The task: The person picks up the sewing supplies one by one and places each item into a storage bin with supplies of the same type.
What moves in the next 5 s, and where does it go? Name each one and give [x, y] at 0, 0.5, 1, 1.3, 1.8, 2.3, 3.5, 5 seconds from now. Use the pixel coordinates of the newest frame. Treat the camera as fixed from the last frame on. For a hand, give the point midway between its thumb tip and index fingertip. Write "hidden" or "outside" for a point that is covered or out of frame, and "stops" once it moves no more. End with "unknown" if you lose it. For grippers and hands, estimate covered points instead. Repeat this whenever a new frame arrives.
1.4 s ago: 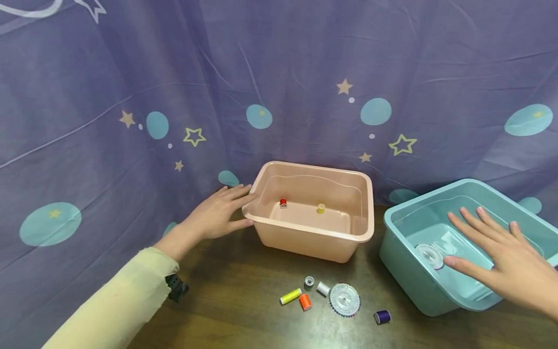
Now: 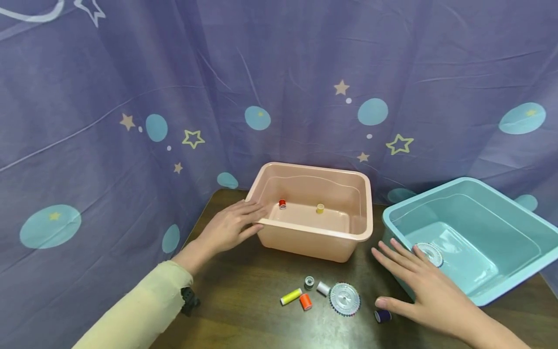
right hand: [366, 275] [346, 285] [330, 286] [322, 288] [309, 290] [302, 290] [302, 281] [297, 278]

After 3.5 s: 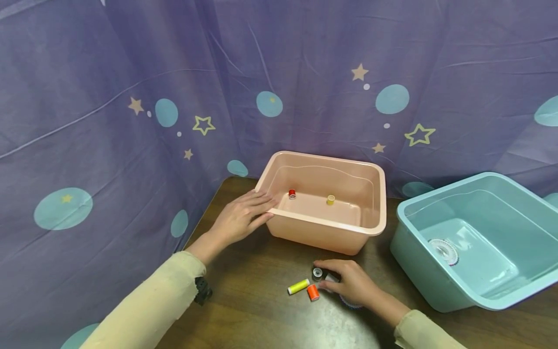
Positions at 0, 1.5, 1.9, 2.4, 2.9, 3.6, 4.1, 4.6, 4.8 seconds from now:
dark green thread spool: [317, 274] [315, 271] [312, 262] [312, 241] [304, 210] [306, 177] [313, 169] stops
right hand: [310, 274] [306, 270] [304, 261] [306, 240] [298, 208] [300, 175] [304, 169] stops

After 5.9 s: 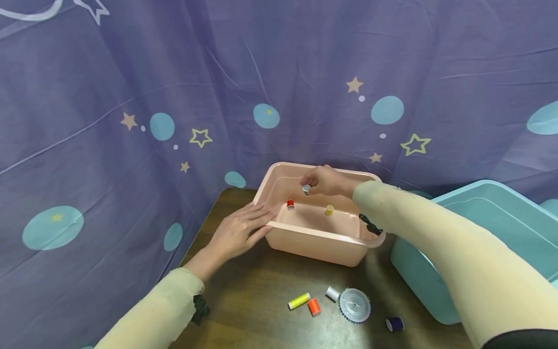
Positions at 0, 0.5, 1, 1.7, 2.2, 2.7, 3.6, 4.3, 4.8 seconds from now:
dark green thread spool: [306, 189] [306, 197] [314, 221] stops
right hand: [298, 190] [298, 192] [300, 192] [294, 208] [286, 242] [282, 271] [288, 292] [289, 299] [286, 301]

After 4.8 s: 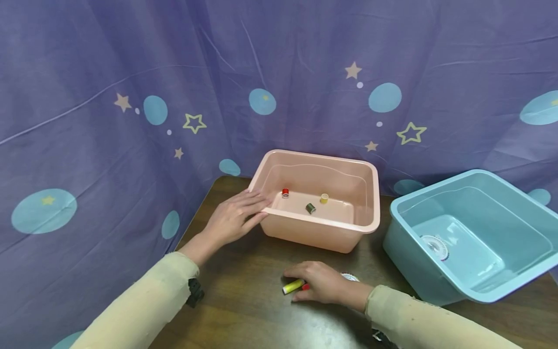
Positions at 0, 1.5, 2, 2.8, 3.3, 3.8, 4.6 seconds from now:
long yellow thread spool: [293, 286] [289, 278] [286, 273] [282, 241] [289, 217] [305, 194] [313, 170]
right hand: [281, 287] [278, 280] [276, 274] [274, 241] [280, 217] [297, 195] [304, 171]

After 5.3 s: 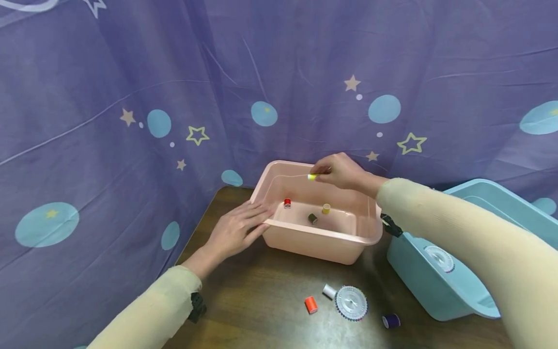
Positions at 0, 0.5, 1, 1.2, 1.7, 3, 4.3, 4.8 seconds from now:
long yellow thread spool: [315, 177] [311, 179] [309, 185] [308, 185] [314, 211] stops
right hand: [307, 178] [304, 179] [303, 185] [303, 186] [304, 187] [295, 197] [285, 254] [292, 272]

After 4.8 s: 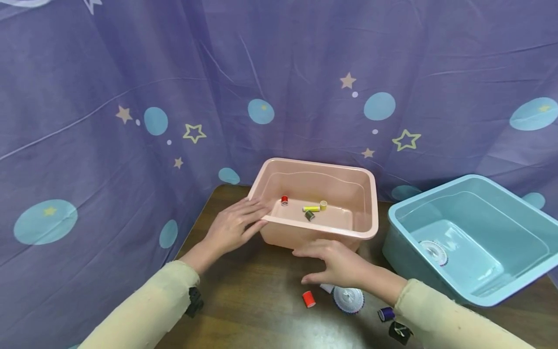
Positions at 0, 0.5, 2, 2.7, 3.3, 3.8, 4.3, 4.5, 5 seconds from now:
orange thread spool: [309, 299] [309, 299] [308, 298] [306, 294] [301, 283] [297, 271] [292, 253] [292, 240] [297, 213]
right hand: [290, 268] [299, 281] [295, 301] [295, 296] [290, 285] [287, 272] [281, 254] [281, 241] [288, 214]

